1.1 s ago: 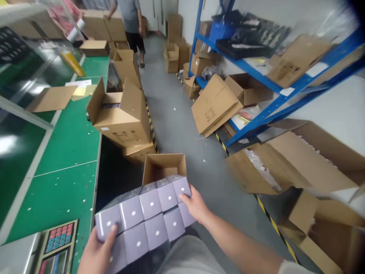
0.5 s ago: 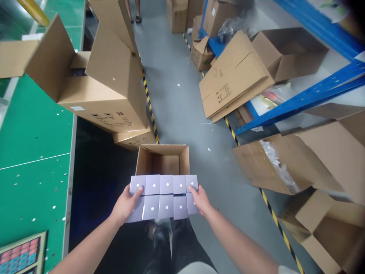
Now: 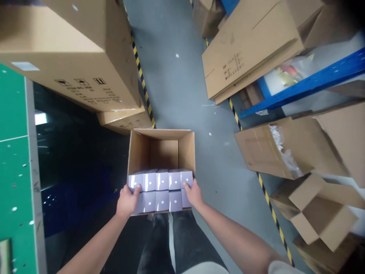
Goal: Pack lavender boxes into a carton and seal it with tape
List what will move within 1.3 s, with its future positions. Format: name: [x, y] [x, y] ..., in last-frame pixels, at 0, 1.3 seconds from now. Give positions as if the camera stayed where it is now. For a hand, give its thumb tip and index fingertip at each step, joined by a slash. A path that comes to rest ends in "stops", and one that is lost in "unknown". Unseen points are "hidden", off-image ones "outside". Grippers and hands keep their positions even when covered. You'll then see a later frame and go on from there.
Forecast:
block of ten lavender boxes: [161, 191] [159, 183]
brown cardboard carton: [162, 164] [150, 205]
left hand: [138, 187]/[132, 188] [143, 227]/[141, 213]
right hand: [186, 184]/[189, 180] [180, 225]/[183, 216]

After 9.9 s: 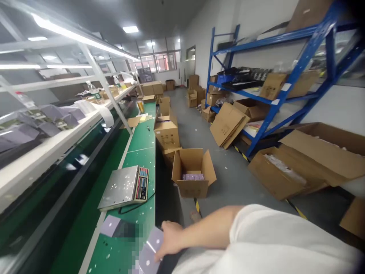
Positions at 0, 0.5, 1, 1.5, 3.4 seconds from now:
row of five lavender boxes: [149, 253] [186, 163] [193, 160] [192, 170] hidden
single lavender box: [116, 227] hidden hidden hidden [127, 215]
right hand: [153, 260]/[161, 231] [202, 158]/[206, 158] [201, 159]/[205, 163] [197, 168]/[202, 169] [167, 207]/[159, 201]

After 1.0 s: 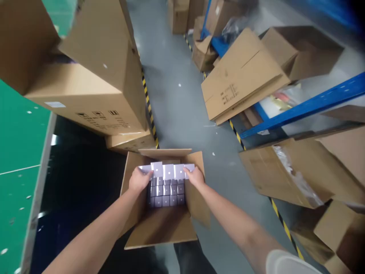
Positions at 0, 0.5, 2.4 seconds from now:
left hand: [153, 168]/[141, 169] [162, 167]/[150, 165] unknown
right hand: [183, 169]/[190, 171] [174, 170]/[182, 167] unknown

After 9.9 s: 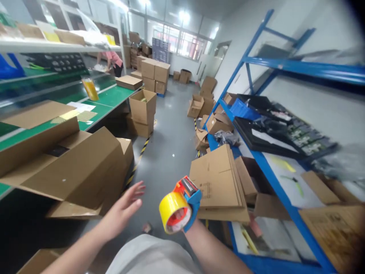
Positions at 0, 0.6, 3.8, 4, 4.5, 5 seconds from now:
blue and orange tape dispenser: [181, 205] [137, 131] [78, 163] [78, 163] [76, 163] [75, 165]
left hand: [143, 201]/[145, 187] [109, 141]/[105, 140] [32, 208]/[46, 209] [36, 204]/[49, 208] unknown
right hand: [193, 183]/[178, 202] [140, 122]/[137, 132] [68, 162]/[82, 155] [68, 161]/[81, 154] [66, 162]/[80, 155] [63, 165]/[78, 158]

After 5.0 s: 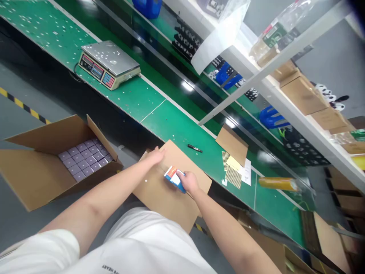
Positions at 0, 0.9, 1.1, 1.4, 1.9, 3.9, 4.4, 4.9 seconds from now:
blue and orange tape dispenser: [175, 178] [198, 210] [196, 207] [206, 218] [212, 237] hidden hidden outside
left hand: [165, 149]/[156, 148] [177, 168]/[167, 158] [190, 192]/[183, 179] [190, 190]/[182, 177] [200, 200]/[192, 193] [205, 185]/[201, 181] [187, 225]/[195, 223] outside
right hand: [177, 170]/[183, 180] [199, 203]/[202, 209] [197, 202]/[199, 205] [197, 214]/[195, 213] [220, 239]/[214, 249] unknown

